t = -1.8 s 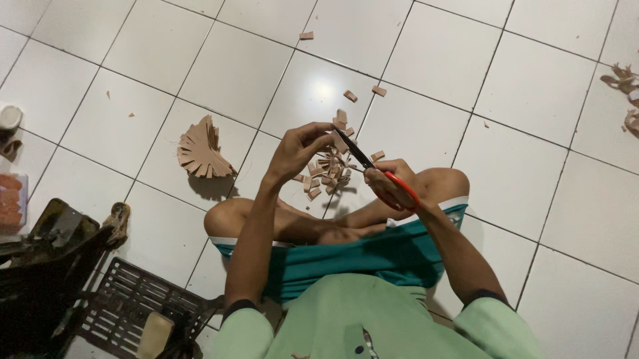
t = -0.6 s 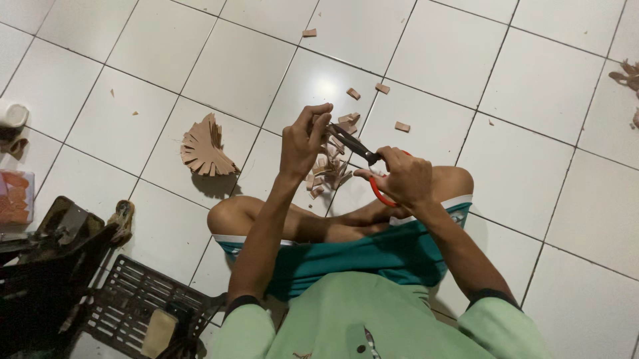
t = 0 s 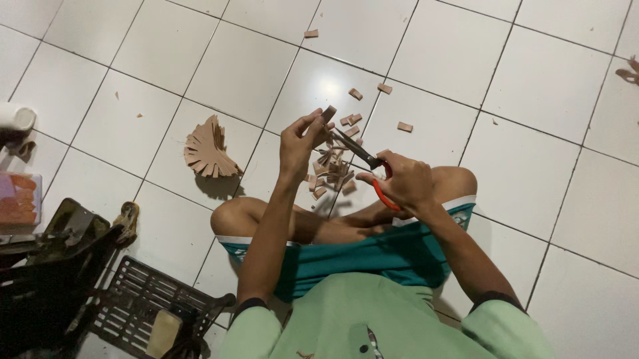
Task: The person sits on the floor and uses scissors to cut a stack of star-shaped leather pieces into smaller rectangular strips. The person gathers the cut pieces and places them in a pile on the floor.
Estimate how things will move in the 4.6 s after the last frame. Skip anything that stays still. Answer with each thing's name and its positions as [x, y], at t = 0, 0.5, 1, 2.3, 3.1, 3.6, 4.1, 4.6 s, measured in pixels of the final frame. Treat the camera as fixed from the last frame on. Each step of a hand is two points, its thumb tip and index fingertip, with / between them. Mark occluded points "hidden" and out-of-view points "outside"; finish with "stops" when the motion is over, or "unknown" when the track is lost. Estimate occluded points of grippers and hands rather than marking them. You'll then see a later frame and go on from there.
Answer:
left hand: [320, 120]/[325, 117] [328, 124]/[331, 123] [327, 128]/[326, 113] [322, 117]/[319, 117] [326, 128]/[331, 127] [328, 124]/[326, 122] [333, 140]/[317, 107] [321, 117]/[320, 112]
right hand: [360, 179]/[380, 165] [357, 176]/[372, 173] [365, 179]/[372, 180] [357, 180]/[378, 165] [353, 174]/[363, 171] [354, 175]/[377, 160] stops

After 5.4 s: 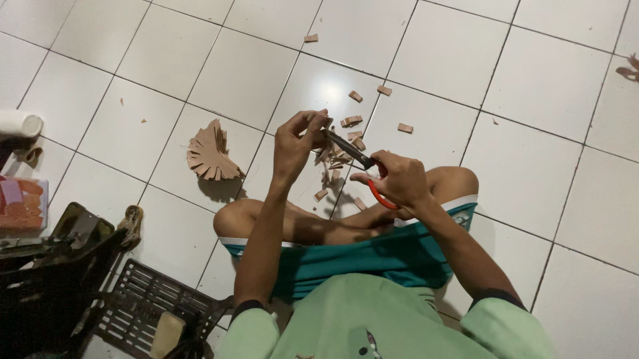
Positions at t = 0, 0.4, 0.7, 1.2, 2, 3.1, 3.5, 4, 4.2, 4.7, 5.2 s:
right hand: [354, 181]/[374, 166] [356, 175]/[364, 169] [359, 173]/[363, 170] [354, 183]/[373, 166] [350, 178]/[369, 168] [357, 170]/[364, 182] [358, 184]/[368, 174] [361, 171]/[366, 187] [354, 182]/[371, 171] [366, 174]/[366, 191] [352, 182]/[372, 165]

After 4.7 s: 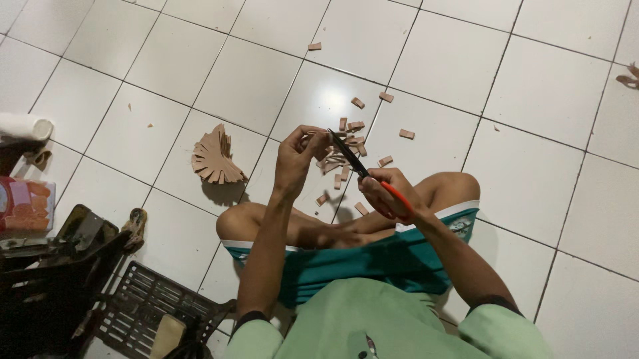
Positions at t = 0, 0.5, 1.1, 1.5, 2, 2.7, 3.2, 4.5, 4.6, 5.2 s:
red-handled scissors: [365, 177] [370, 168] [374, 166] [370, 164] [374, 164] [368, 166] [366, 171] [356, 180] stops
left hand: [322, 135]/[327, 132] [316, 126]/[316, 126] [320, 132]/[318, 127] [320, 129]/[318, 124] [322, 136]/[316, 126] [324, 133]/[320, 123] [309, 132]/[311, 126] [311, 134]/[318, 129] [315, 136]/[319, 131] [316, 137]/[320, 130]
right hand: [367, 178]/[367, 194] [354, 185]/[374, 169] [356, 181]/[374, 169] [355, 180]/[377, 165] [355, 180]/[373, 167] [354, 180]/[375, 167] [354, 184]/[369, 177] [350, 188]/[354, 190] [352, 186]/[355, 189] [354, 182]/[357, 194]

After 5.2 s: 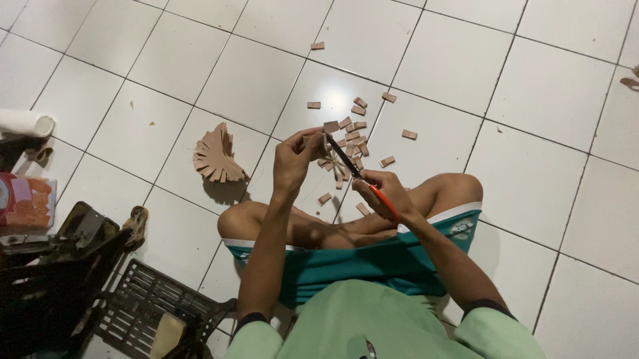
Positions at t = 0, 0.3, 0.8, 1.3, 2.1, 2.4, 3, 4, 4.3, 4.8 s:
right hand: [357, 182]/[360, 194] [352, 190]/[367, 178] [366, 179]/[363, 195] [354, 188]/[370, 175] [368, 187]/[369, 200] [366, 182]/[361, 195] [361, 196]/[366, 191] [359, 191]/[368, 185] [361, 195]/[366, 192] [365, 184]/[371, 197]

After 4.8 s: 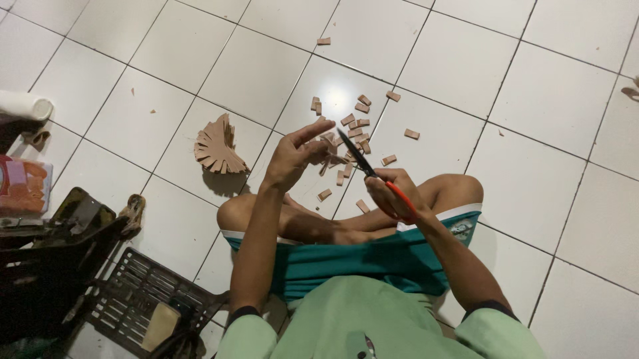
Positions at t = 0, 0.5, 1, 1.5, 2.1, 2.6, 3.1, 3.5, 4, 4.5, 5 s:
red-handled scissors: [372, 176] [366, 175] [372, 173] [368, 180] [369, 173] [371, 172] [367, 178] [367, 178] [362, 185] [406, 180] [424, 179]
small star-shaped leather stack: [329, 150] [328, 146] [321, 147] [328, 146] [319, 141] [321, 146] [331, 140] [323, 142] [327, 141] hidden hidden
left hand: [325, 140]/[329, 127] [320, 132]/[326, 127] [314, 130]/[325, 126] [304, 133]/[329, 124] [313, 132]/[322, 128] [331, 147]/[321, 123] [331, 149]/[327, 120] [326, 145]/[315, 119] [328, 143]/[324, 121] [320, 177]/[307, 167] [378, 208]/[395, 192]
right hand: [368, 180]/[372, 194] [352, 188]/[366, 179] [359, 187]/[370, 181] [370, 183]/[367, 195] [355, 188]/[376, 177] [354, 186]/[373, 179] [352, 195]/[374, 187] [355, 192]/[368, 187] [359, 186]/[361, 198] [406, 178]/[399, 193] [429, 174]/[414, 189]

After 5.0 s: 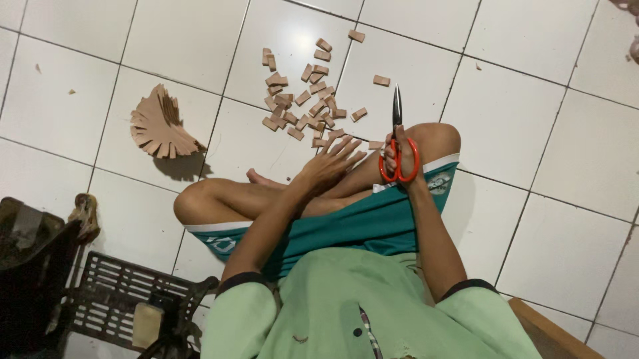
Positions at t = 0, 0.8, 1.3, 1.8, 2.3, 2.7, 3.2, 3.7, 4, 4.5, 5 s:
red-handled scissors: [397, 130] [400, 128] [352, 80] [365, 26] [292, 51] outside [333, 77] [319, 62] [300, 71] [340, 114] [420, 97]
pile of cut leather strips: [304, 100] [289, 84] [295, 82] [295, 86] [288, 91] [295, 93] [297, 97] [293, 93] [288, 96] [301, 107] [293, 99]
rectangular leather strip: outside outside outside outside outside outside [257, 33] [257, 33] [257, 33] [288, 61] [285, 60]
left hand: [352, 166]/[368, 147] [313, 112]/[320, 86] [301, 96]/[274, 76] [291, 118]/[261, 106] [294, 128]/[276, 110] [285, 113]/[279, 105] [277, 110]/[271, 103] [281, 116]/[267, 103] [266, 43]/[242, 21] [311, 79]/[309, 65] [386, 137]/[399, 123]
right hand: [403, 123]/[387, 141] [394, 118]/[389, 133] [345, 84]/[353, 64] [359, 31]/[367, 14] [288, 59]/[288, 34] outside [339, 88]/[338, 67] [312, 70]/[316, 51] [297, 82]/[293, 57] [336, 124]/[340, 107] [404, 89]/[414, 88]

